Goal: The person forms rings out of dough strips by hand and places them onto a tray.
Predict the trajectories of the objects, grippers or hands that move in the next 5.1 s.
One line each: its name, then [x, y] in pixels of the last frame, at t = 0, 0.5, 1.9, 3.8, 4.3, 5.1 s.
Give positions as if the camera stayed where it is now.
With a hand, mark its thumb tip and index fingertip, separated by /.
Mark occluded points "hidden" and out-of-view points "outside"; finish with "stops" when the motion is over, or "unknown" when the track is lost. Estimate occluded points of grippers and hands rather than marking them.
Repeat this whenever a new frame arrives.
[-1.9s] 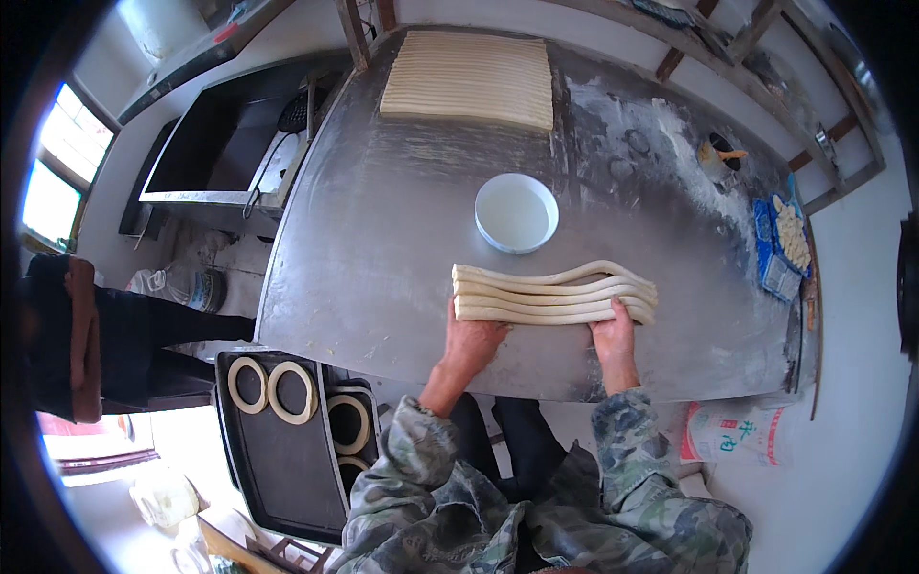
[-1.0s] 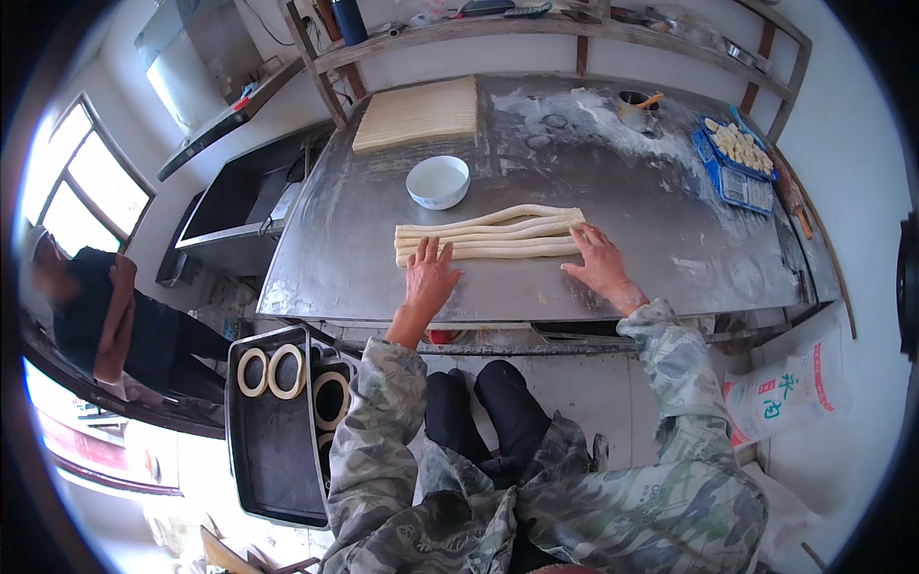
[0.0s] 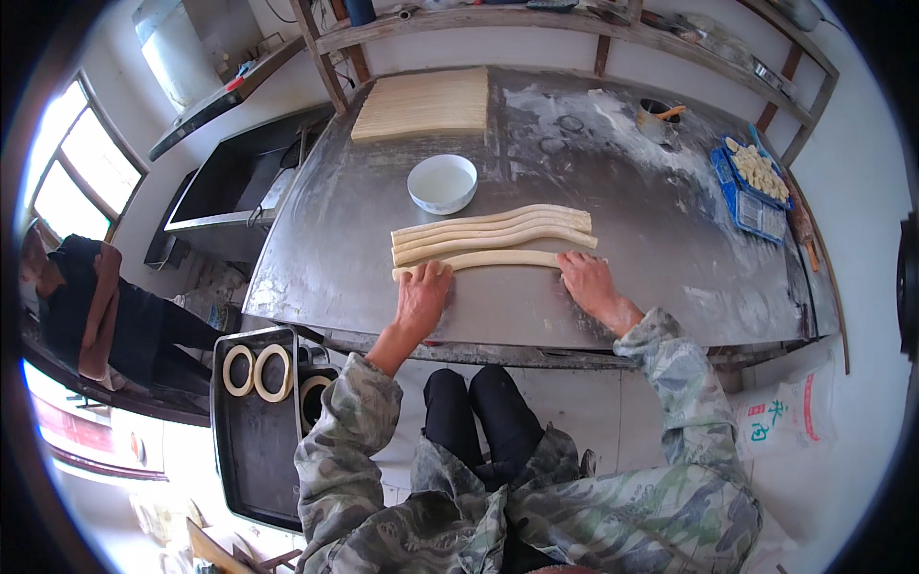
dough strip for a ring: [498, 258] [529, 268] [526, 266] stops
left hand: [442, 288]/[445, 269] [457, 301]/[449, 292] [519, 331]/[524, 317] [523, 317]/[522, 316] stops
right hand: [565, 274]/[563, 262] [604, 305]/[608, 297] [536, 328]/[531, 314] [538, 320]/[530, 313] [548, 322]/[545, 315] [531, 318]/[534, 310]

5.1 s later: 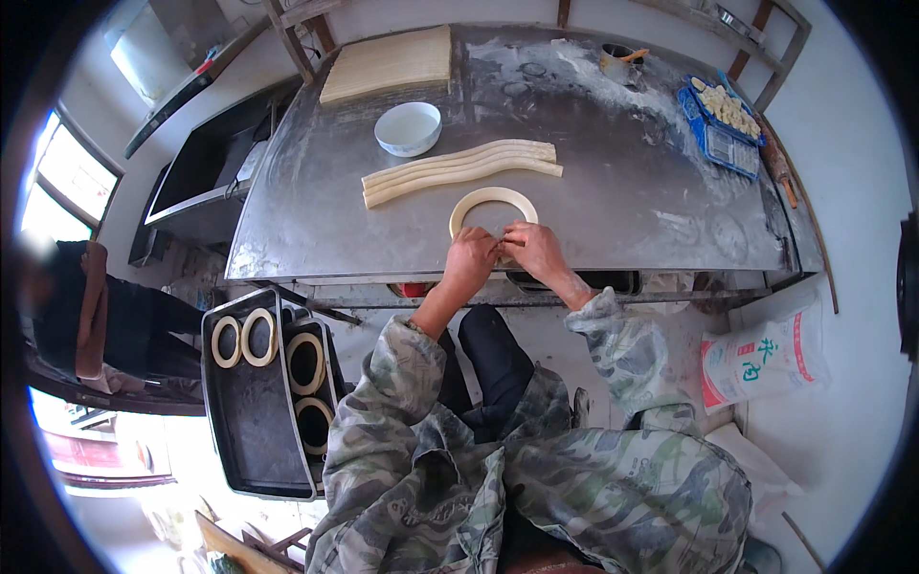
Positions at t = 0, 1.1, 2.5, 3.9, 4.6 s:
dough strip for a ring: [494, 194] [492, 197] [490, 198] [491, 270] [502, 268]
left hand: [497, 252]/[496, 248] [495, 257]/[496, 255] [459, 224]/[448, 220] [478, 212]/[478, 206] [483, 210]/[480, 209]
right hand: [501, 249]/[504, 242] [512, 250]/[508, 240] [520, 211]/[528, 208] [499, 207]/[489, 196] [496, 204]/[488, 194]

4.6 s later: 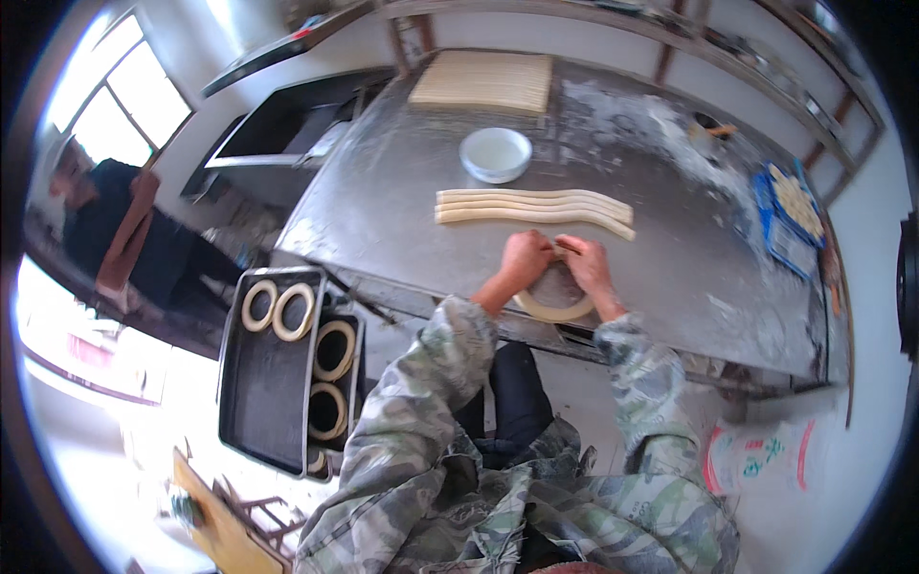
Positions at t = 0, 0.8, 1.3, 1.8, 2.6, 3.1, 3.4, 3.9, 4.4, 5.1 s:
dough strip for a ring: [553, 313] [546, 314] [544, 314] [544, 313] [544, 312] [544, 314] [543, 314] [547, 314] [545, 309] [555, 246]
left hand: [549, 252]/[546, 250] [556, 255]/[550, 252] [553, 255]/[550, 252] [551, 256]/[547, 255] [541, 258]/[541, 256] [546, 259]/[546, 257] [546, 258]/[548, 255] [557, 256]/[556, 252] [520, 265]/[517, 256] [532, 305]/[535, 294]
right hand: [563, 250]/[558, 237] [552, 266]/[557, 233] [560, 262]/[555, 237] [561, 276]/[559, 247] [558, 272]/[551, 256] [561, 264]/[555, 253] [565, 267]/[561, 244] [566, 268]/[565, 244] [583, 268]/[582, 259] [554, 307]/[554, 294]

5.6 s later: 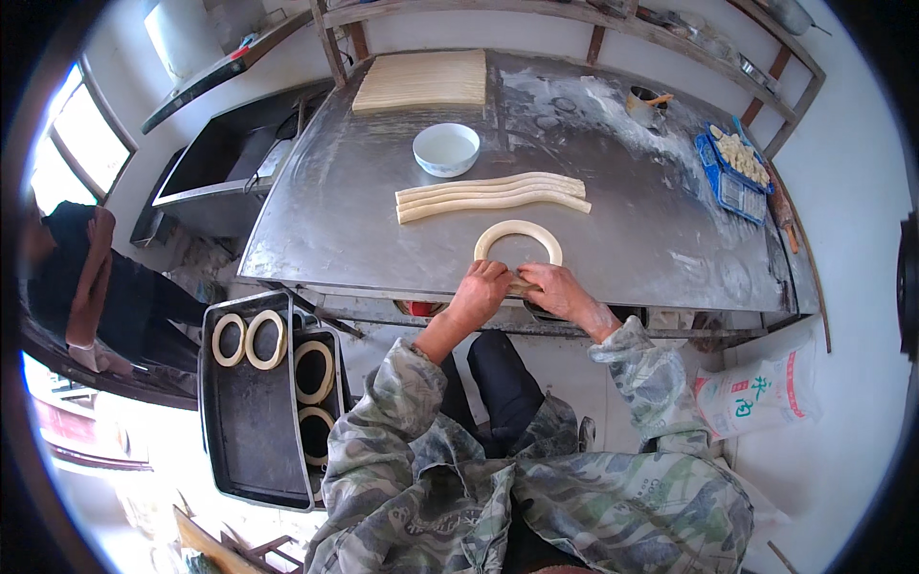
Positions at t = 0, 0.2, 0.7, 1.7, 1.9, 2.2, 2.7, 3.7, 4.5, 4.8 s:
dough strip for a ring: [518, 228] [517, 225] [519, 226] [521, 269] [439, 286] [308, 351] [234, 394] stops
left hand: [503, 287]/[510, 278] [507, 287]/[513, 279] [504, 286]/[507, 278] [487, 245]/[492, 249] [408, 272]/[417, 266] [280, 356]/[285, 345] [237, 406]/[228, 405] [250, 376]/[233, 378] [263, 379]/[242, 376] [350, 289]/[332, 265]
right hand: [526, 284]/[522, 279] [532, 284]/[528, 281] [524, 288]/[525, 285] [547, 244]/[536, 242] [475, 258]/[462, 250] [320, 314]/[312, 310] [274, 361]/[275, 362] [355, 323]/[354, 325] [376, 320]/[372, 320] [454, 263]/[450, 249]

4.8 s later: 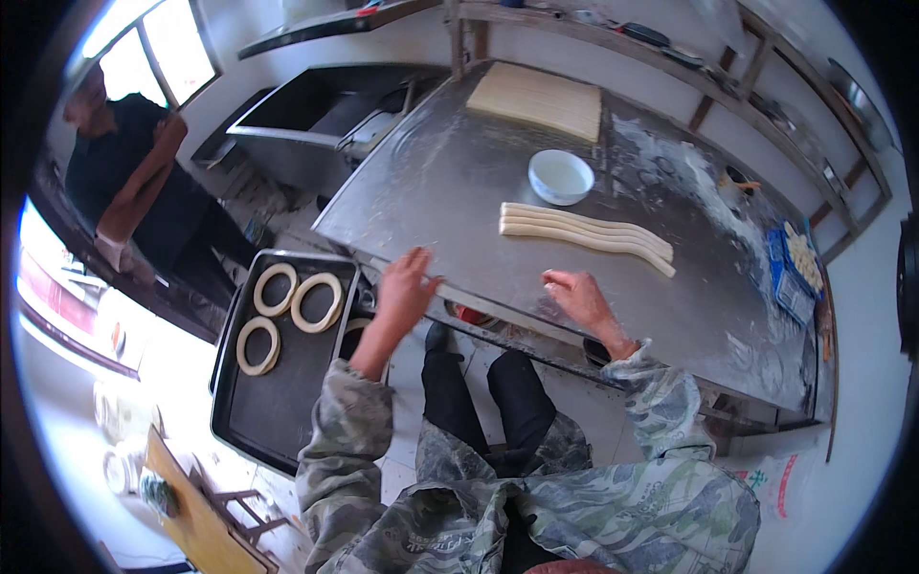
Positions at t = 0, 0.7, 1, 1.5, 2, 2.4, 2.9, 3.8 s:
dough strip for a ring: hidden [598, 252] [599, 254] [604, 255] [614, 257] [622, 259] [620, 265] [619, 267]
left hand: [447, 281]/[435, 251] [541, 260]/[542, 248] [527, 255]/[523, 248] [551, 262]/[540, 250] [564, 279]/[560, 278] [568, 314]/[584, 306] [594, 319]/[602, 308] [592, 314]/[600, 308]
right hand: [558, 291]/[555, 277] [646, 269]/[644, 267] [658, 276]/[660, 277] [648, 284]/[650, 282] [649, 296]/[645, 289] [646, 327]/[640, 316] [616, 324]/[619, 316] [617, 322]/[617, 314]

